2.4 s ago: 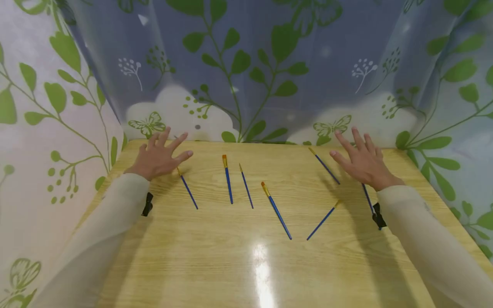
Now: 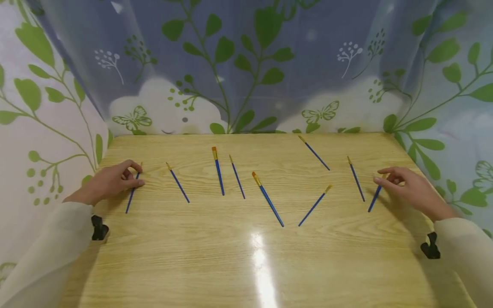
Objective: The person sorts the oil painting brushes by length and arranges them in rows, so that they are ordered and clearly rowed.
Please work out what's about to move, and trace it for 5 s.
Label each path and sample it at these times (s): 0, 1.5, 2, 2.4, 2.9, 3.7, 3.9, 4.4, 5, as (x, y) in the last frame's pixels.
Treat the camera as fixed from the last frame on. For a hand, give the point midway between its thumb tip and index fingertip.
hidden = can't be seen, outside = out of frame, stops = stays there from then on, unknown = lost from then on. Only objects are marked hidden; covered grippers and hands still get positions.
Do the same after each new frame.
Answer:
thin blue paintbrush: (134, 187) (128, 187) (131, 183) (136, 179) (134, 180) (129, 181) (134, 181) (152, 179) (185, 175)
left hand: (150, 177) (149, 176) (147, 176) (148, 175) (145, 177) (145, 171) (151, 169) (166, 164) (195, 166)

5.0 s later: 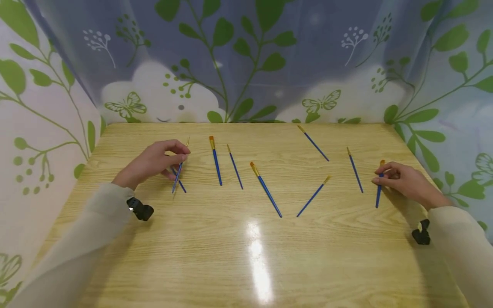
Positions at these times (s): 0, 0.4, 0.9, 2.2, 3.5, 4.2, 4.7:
thin blue paintbrush: (181, 166) (201, 168) (219, 166) (278, 162) (284, 169) stops
large blue paintbrush with gold ferrule: (380, 183) (383, 184) (388, 185) stops
left hand: (191, 157) (211, 157) (229, 156) (281, 156) (288, 164) (288, 163) (276, 158)

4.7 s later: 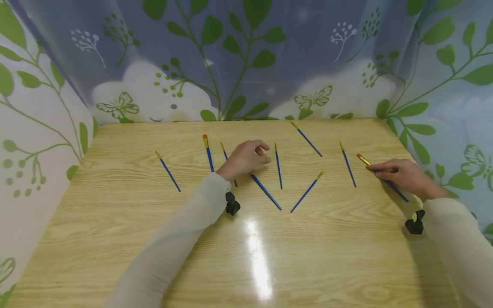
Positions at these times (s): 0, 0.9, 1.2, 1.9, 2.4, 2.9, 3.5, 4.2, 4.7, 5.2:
left hand: (269, 155) (224, 149) (211, 149) (182, 155) (174, 162) (175, 165) (173, 163) (174, 163) (176, 164) (175, 167)

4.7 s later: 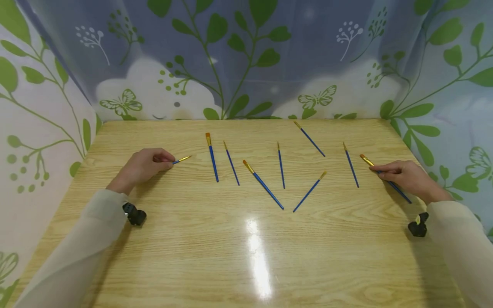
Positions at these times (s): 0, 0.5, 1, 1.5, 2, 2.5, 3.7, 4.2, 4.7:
thin blue paintbrush: (168, 165) (170, 167) (164, 167) (169, 170) (184, 167) (197, 167) (242, 158) (253, 159) (269, 160)
left hand: (178, 162) (178, 166) (179, 161) (184, 160) (196, 153) (208, 153) (246, 150) (256, 151) (270, 153)

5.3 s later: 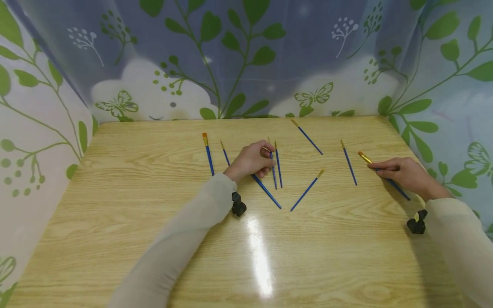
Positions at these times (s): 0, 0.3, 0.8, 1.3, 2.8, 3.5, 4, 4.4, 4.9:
left hand: (274, 158) (276, 158) (277, 159) (277, 158) (243, 148) (216, 148) (214, 151) (209, 150) (208, 153)

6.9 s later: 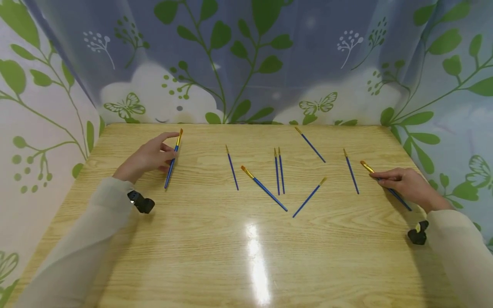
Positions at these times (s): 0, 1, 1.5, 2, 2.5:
wide flat blue paintbrush: (173, 159) (151, 176) stops
left hand: (183, 144) (164, 160) (164, 166) stops

